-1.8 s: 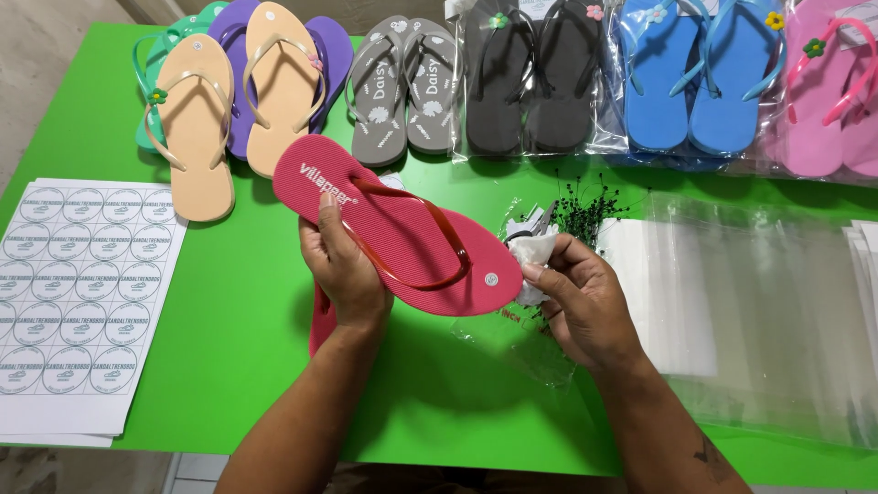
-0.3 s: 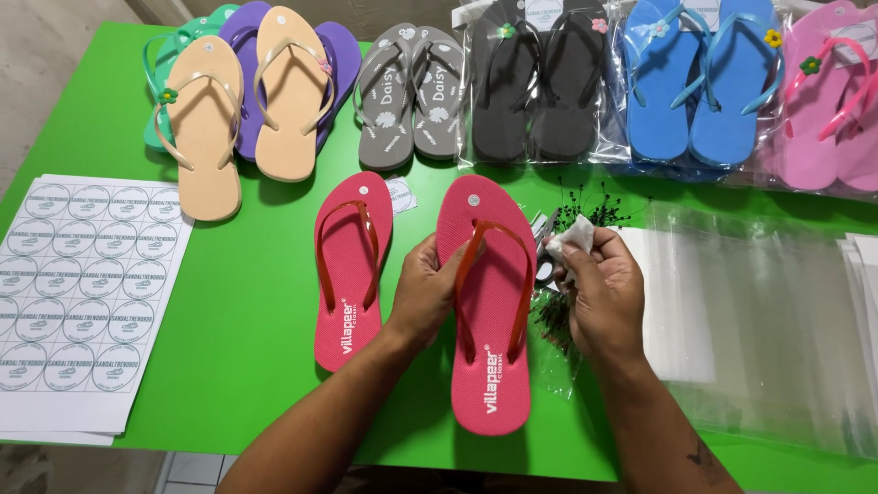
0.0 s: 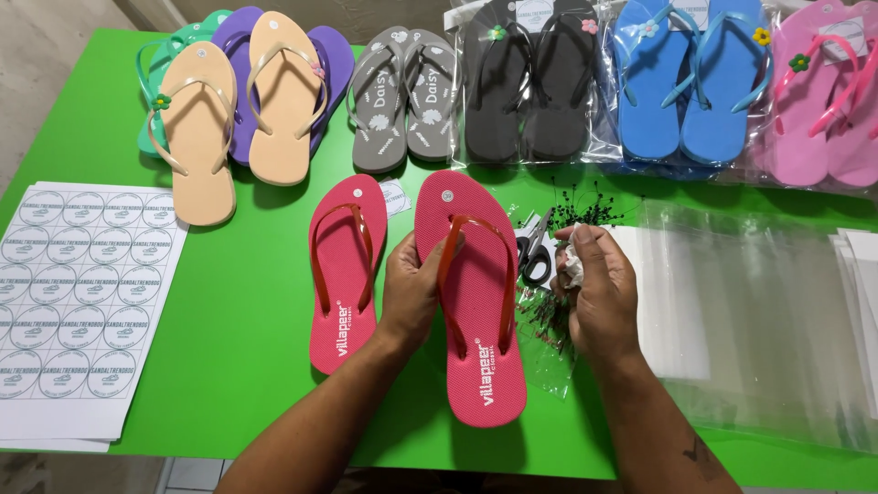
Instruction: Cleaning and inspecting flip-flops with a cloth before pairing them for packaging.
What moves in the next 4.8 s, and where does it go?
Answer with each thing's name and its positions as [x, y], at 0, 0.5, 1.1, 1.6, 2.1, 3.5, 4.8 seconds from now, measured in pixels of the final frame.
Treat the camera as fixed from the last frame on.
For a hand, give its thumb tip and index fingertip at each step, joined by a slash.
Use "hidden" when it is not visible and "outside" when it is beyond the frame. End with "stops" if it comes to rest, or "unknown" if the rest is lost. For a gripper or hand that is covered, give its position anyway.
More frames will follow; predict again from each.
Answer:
red flip-flop (right foot): [473, 296] [474, 300] [476, 307] [495, 328] [487, 319] stops
crumpled white cloth: [571, 266] [578, 262] [553, 253] stops
left hand: [459, 227]/[456, 244] [468, 230]/[464, 250] [470, 239]/[468, 254] [507, 265]/[503, 272] [490, 252]/[484, 262] stops
right hand: [583, 230]/[562, 234] [598, 225]/[568, 248] [590, 229]/[587, 210] [528, 268]/[527, 292] [527, 265]/[517, 277] [525, 266]/[536, 307] [535, 258]/[528, 304]

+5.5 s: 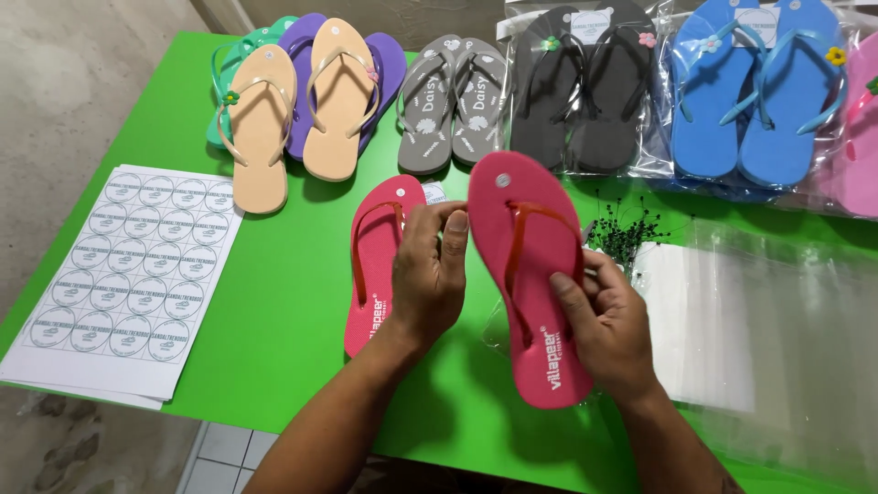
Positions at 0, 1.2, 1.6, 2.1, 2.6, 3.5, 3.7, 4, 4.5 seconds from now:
red flip-flop (right foot): [535, 277] [509, 283] [499, 288] stops
red flip-flop (left foot): [380, 265] [426, 293] stops
left hand: [458, 216]/[469, 210] [453, 232]/[404, 207] [445, 236]/[398, 214] [432, 246]/[389, 213] [442, 344]/[429, 272] [440, 341]/[431, 271] [421, 309]/[414, 273] [522, 322]/[513, 270] [629, 348]/[611, 285]
right hand: [557, 279]/[554, 257] [528, 285]/[543, 255] [514, 288]/[538, 256] [515, 297]/[536, 259] [483, 332]/[508, 264] [477, 350]/[503, 277] [490, 322]/[520, 275] [609, 299]/[570, 307] [766, 263]/[698, 264]

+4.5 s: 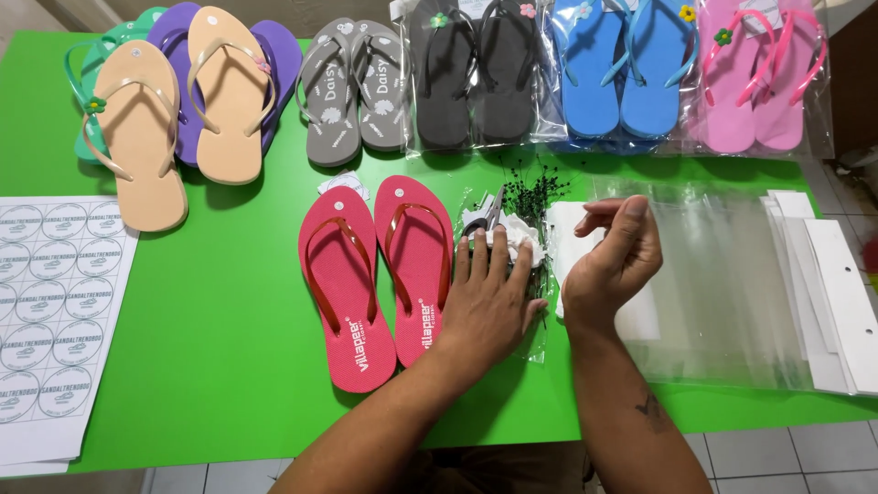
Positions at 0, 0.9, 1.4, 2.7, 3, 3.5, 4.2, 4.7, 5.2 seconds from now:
thin black plastic fastener: hidden [505, 201] [523, 180] [425, 235] [395, 249] [389, 257] [388, 242] stops
left hand: [547, 301]/[525, 246] [544, 301]/[522, 251] [553, 307]/[535, 253] [347, 250]/[345, 243] [361, 267]/[354, 251] [387, 261]/[377, 255] [353, 245]/[342, 249] [385, 246]/[384, 236] [385, 245]/[381, 231]
right hand: [639, 201]/[587, 212] [507, 207]/[507, 204] [525, 170]/[526, 171] [431, 237]/[431, 236] [403, 248]/[405, 249] [399, 253]/[399, 254] [421, 240]/[430, 240] [399, 237]/[403, 231] [392, 240]/[396, 233]

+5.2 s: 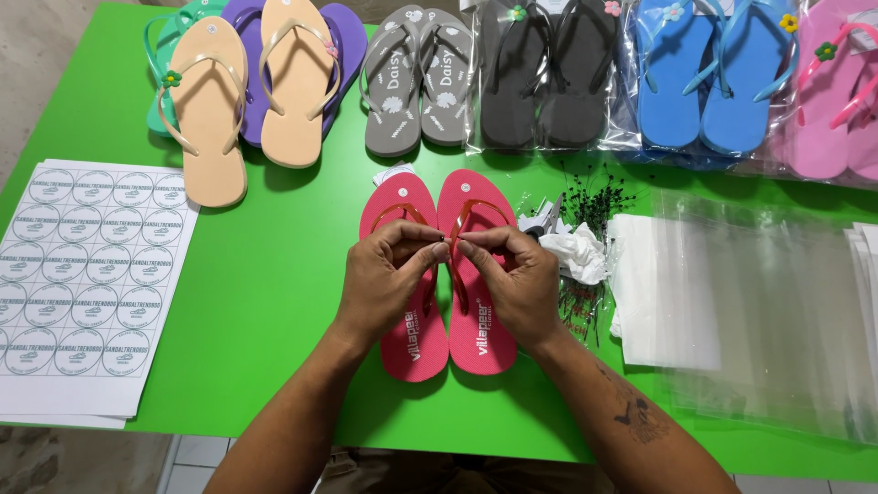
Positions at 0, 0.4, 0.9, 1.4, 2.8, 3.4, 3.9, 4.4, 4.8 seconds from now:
red flip-flop (right foot): [479, 272] [479, 272] [479, 272] [479, 272] [479, 272] [479, 272] [481, 277] [500, 229] [557, 111]
red flip-flop (left foot): [405, 276] [404, 276] [404, 276] [404, 276] [404, 276] [404, 276] [404, 276] [408, 230] [469, 112]
left hand: [447, 245]/[443, 231] [448, 247]/[446, 233] [449, 248]/[449, 235] [446, 244]/[450, 243] [443, 249]/[444, 252] [447, 247]/[445, 243] [480, 265]/[427, 201] [459, 220]/[448, 161] [523, 106]/[515, 38]
right hand: [456, 241]/[460, 234] [453, 249]/[455, 242] [454, 251]/[454, 244] [453, 247]/[451, 242] [456, 254]/[454, 253] [474, 243]/[471, 240] [653, 197]/[648, 197] [711, 201]/[707, 197] [655, 209]/[651, 210]

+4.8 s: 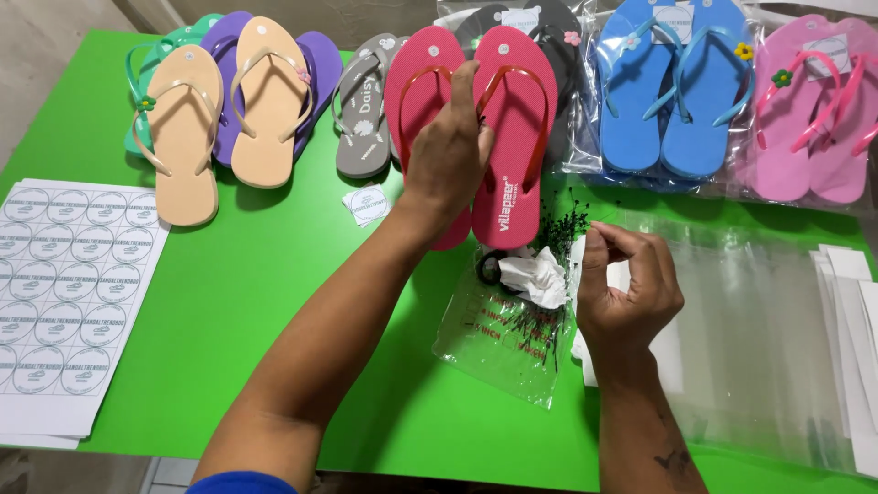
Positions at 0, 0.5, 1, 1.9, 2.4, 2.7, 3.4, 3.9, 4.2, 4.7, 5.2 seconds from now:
clear plastic bag with white header: [741, 340] [741, 340] [741, 340] [713, 341] [573, 400] [576, 400] [444, 343] [342, 333] stops
left hand: [483, 129]/[470, 65] [510, 144]/[461, 81] [506, 356]/[511, 316] [513, 339]/[515, 327] [493, 345]/[500, 312] [496, 335]/[497, 334] [306, 295]/[296, 324] [240, 291]/[207, 318] [352, 307]/[322, 255] [342, 307]/[321, 254] [273, 275]/[241, 240]
right hand: [597, 231]/[596, 231] [583, 237]/[585, 234] [733, 249]/[731, 247] [707, 346]/[708, 355] [651, 376]/[729, 377] [659, 386]/[733, 402] [600, 335]/[611, 387] [470, 302]/[501, 339] [401, 354]/[424, 297] [394, 369]/[410, 310] [391, 366]/[409, 309]

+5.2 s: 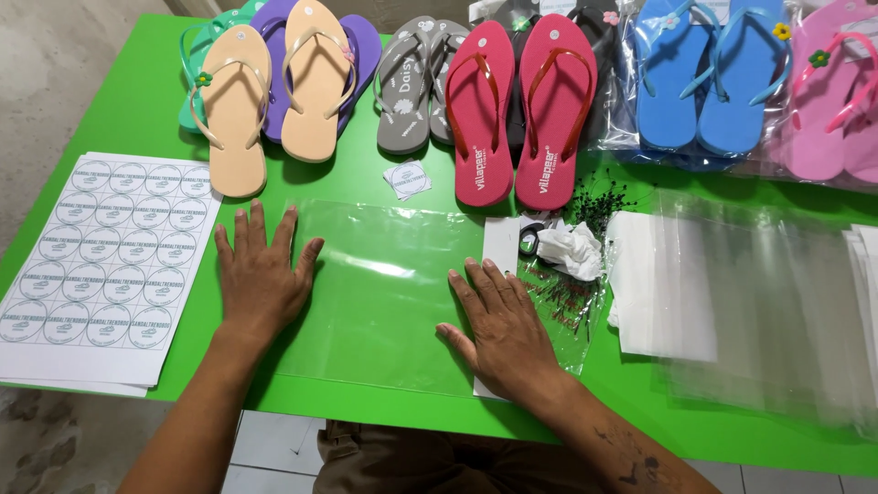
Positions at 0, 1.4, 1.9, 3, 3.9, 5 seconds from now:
red flip-flop (right foot): [553, 111] [545, 103] [621, 88] [599, 117] [590, 268] [557, 247]
red flip-flop (left foot): [481, 113] [478, 113] [494, 74] [505, 109] [597, 178] [572, 161]
left hand: [323, 243]/[291, 212] [511, 186]/[448, 138] [518, 196]/[496, 165] [546, 221]/[519, 200] [499, 228]/[495, 203] [488, 171]/[480, 180]
right hand: [436, 329]/[451, 277] [536, 166]/[554, 171] [599, 199]/[601, 191] [580, 198]/[591, 191] [693, 185]/[689, 188] [659, 183]/[653, 178]

